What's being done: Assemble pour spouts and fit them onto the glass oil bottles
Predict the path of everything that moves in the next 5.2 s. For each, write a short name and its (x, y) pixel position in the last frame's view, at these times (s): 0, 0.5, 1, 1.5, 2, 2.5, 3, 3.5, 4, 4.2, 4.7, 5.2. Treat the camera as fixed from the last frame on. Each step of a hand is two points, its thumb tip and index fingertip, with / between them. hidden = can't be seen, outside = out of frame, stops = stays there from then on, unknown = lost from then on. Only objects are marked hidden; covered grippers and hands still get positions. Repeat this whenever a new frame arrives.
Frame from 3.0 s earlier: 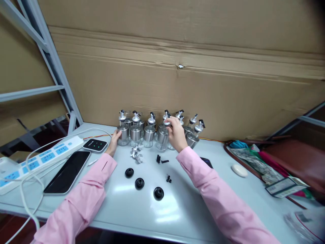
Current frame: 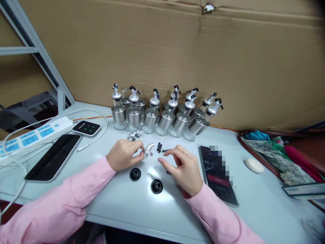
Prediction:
silver pour spout body: (148, 151) (152, 158) (149, 157) (151, 160) (152, 162) (152, 162) (153, 165) (154, 168) (154, 169) (155, 168) (157, 170) (158, 173)
small black spout tip: (169, 169) (169, 169) (169, 169) (169, 169) (169, 169) (167, 168) (166, 157) (164, 160) (163, 161) (165, 161) (165, 162) (166, 165)
left hand: (143, 150)/(142, 151) (147, 158)/(149, 158) (143, 155)/(146, 158) (144, 159)/(147, 162) (145, 161)/(147, 163) (145, 161)/(148, 163) (147, 163)/(149, 166) (148, 167)/(150, 169) (149, 167)/(150, 170) (149, 166)/(151, 169) (151, 169)/(151, 173) (153, 172)/(151, 176)
right hand: (160, 157)/(165, 159) (158, 162)/(154, 159) (171, 176)/(167, 168) (170, 175)/(166, 172) (171, 174)/(167, 172) (168, 171)/(165, 171) (166, 160)/(167, 157) (165, 161)/(164, 162) (164, 163)/(161, 163) (170, 158)/(164, 151) (167, 160)/(155, 163) (168, 162)/(158, 166)

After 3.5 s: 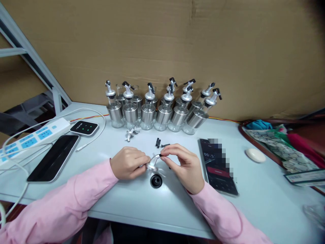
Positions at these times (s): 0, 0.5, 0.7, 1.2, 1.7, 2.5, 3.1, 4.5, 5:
silver pour spout body: (152, 164) (152, 165) (153, 164) (155, 166) (156, 169) (163, 160) (167, 163) (159, 161) (160, 156)
black round stopper: (156, 180) (156, 180) (156, 180) (156, 180) (156, 180) (159, 174) (153, 159) (153, 151) (145, 140)
small black spout tip: (160, 155) (160, 156) (162, 157) (162, 157) (164, 160) (173, 151) (174, 154) (167, 157) (171, 152)
left hand: (146, 163)/(148, 165) (146, 163)/(148, 165) (147, 162)/(149, 165) (149, 165)/(149, 169) (151, 167)/(150, 171) (153, 175)/(158, 174) (148, 162)/(151, 160) (149, 154)/(148, 154) (140, 144)/(140, 144)
right hand: (162, 156)/(160, 157) (161, 158)/(158, 159) (166, 153)/(161, 146) (163, 155)/(152, 159) (165, 158)/(156, 161) (173, 149)/(164, 150) (173, 152)/(165, 155) (167, 156)/(161, 157) (172, 151)/(165, 150)

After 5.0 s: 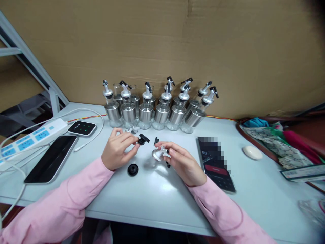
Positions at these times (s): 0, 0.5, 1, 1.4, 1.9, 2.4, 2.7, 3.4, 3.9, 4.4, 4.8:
silver pour spout body: (158, 155) (163, 146) (161, 146) (160, 149) (160, 150) (160, 151) (157, 153) (156, 152) (154, 150) (154, 148) (157, 152)
black round stopper: (143, 140) (148, 148) (151, 153) (151, 156) (151, 157) (152, 158) (151, 158) (149, 155) (146, 151) (146, 148) (150, 150)
small black spout tip: (168, 150) (173, 141) (172, 144) (171, 146) (170, 146) (170, 147) (169, 148) (168, 150) (165, 152) (165, 152) hidden
left hand: (138, 143)/(138, 143) (142, 151)/(143, 152) (144, 155)/(146, 156) (145, 157)/(146, 158) (145, 158)/(147, 159) (145, 160)/(149, 160) (145, 160)/(149, 160) (143, 156)/(144, 158) (139, 151)/(140, 156) (144, 151)/(143, 149) (147, 155)/(148, 147)
right hand: (169, 149)/(162, 149) (173, 140)/(168, 140) (172, 143)/(167, 141) (171, 145)/(165, 143) (171, 145)/(164, 144) (171, 145)/(164, 144) (169, 147)/(163, 146) (169, 149)/(163, 146) (166, 152)/(162, 147) (166, 151)/(161, 146) (160, 155)/(160, 151)

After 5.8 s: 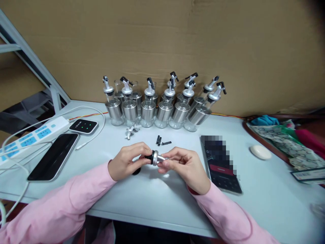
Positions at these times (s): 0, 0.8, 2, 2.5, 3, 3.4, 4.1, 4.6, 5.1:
silver pour spout body: (157, 158) (157, 158) (152, 155) (151, 156) (151, 159) (151, 161) (153, 150) (148, 154) (152, 159)
black round stopper: (150, 157) (151, 159) (152, 161) (151, 165) (152, 167) (152, 169) (151, 157) (144, 162) (150, 166)
small black spout tip: hidden hidden hidden hidden hidden hidden (150, 139) (149, 147) (152, 148)
black spout flip lever: (167, 143) (167, 143) (167, 143) (167, 143) (167, 143) (167, 143) (167, 143) (168, 149) (165, 146)
left hand: (152, 161)/(152, 161) (152, 161)/(152, 158) (148, 167)/(144, 164) (146, 170)/(144, 167) (146, 170)/(141, 170) (147, 172)/(139, 172) (149, 158)/(154, 153) (138, 165)/(147, 163) (147, 167)/(152, 163)
right hand: (161, 163)/(163, 159) (159, 158)/(158, 152) (154, 169)/(153, 155) (157, 171)/(154, 158) (158, 172)/(154, 161) (159, 174)/(155, 165) (168, 151)/(163, 143) (174, 151)/(170, 153) (167, 149)/(168, 151)

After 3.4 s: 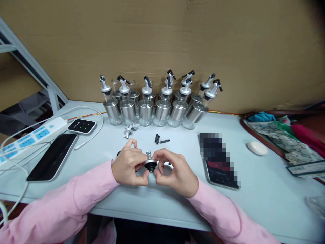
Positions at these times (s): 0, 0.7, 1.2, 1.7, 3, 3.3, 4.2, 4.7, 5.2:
silver pour spout body: (150, 159) (151, 148) (146, 152) (151, 157) (154, 157) (150, 155) (151, 156) (149, 158) (150, 155)
black round stopper: (151, 167) (150, 155) (143, 160) (148, 164) (151, 164) (149, 163) (149, 165) (148, 166) (149, 163)
small black spout tip: hidden (149, 138) (148, 145) (150, 146) (154, 145) (148, 145) (149, 145) hidden hidden
black spout flip lever: (165, 141) (165, 141) (166, 147) (162, 144) (159, 147) (154, 146) (155, 146) (154, 153) (155, 147)
left hand: (146, 169)/(138, 170) (147, 156)/(153, 151) (137, 163)/(145, 161) (146, 165)/(150, 161) (149, 163)/(154, 158) (147, 163)/(150, 157) (147, 165)/(150, 158) (147, 167)/(150, 160) (148, 164)/(151, 158)
right hand: (157, 172)/(154, 163) (167, 149)/(162, 141) (172, 149)/(168, 151) (165, 147)/(166, 149) (159, 154)/(164, 155) (150, 169)/(159, 153) (153, 166)/(160, 154) (152, 165)/(160, 166) (155, 163)/(156, 155)

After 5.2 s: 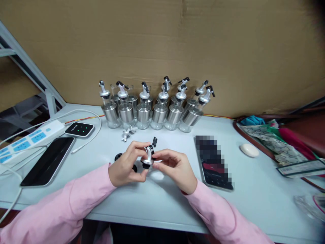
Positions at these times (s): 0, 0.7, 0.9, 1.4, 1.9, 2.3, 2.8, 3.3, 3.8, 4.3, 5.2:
silver pour spout body: (148, 157) (145, 145) (144, 146) (142, 152) (147, 160) (148, 166) (146, 168) (148, 158) (165, 148) (168, 151) (163, 161)
black round stopper: (146, 165) (144, 153) (145, 153) (140, 159) hidden hidden hidden hidden (170, 148) (174, 150) hidden
black spout flip lever: (152, 150) (159, 146) (153, 150) (156, 152) (152, 153) (149, 159) (146, 160) (148, 150) (159, 143) (159, 149) (158, 153)
left hand: (145, 167)/(148, 160) (145, 152)/(141, 147) (145, 154)/(141, 143) (145, 145)/(145, 147) (152, 159)/(149, 157) (153, 169)/(156, 163) (153, 168)/(150, 162) (152, 154)/(149, 151) (154, 143)/(154, 151) (153, 149)/(154, 153) (156, 153)/(155, 158)
right hand: (152, 165)/(153, 158) (160, 149)/(160, 148) (157, 154)/(158, 154) (155, 157)/(158, 155) (153, 160)/(155, 160) (151, 167)/(154, 165) (150, 163)/(151, 163) (147, 166)/(151, 150) (156, 148)/(162, 135) (155, 155)/(167, 139) (150, 160)/(155, 151)

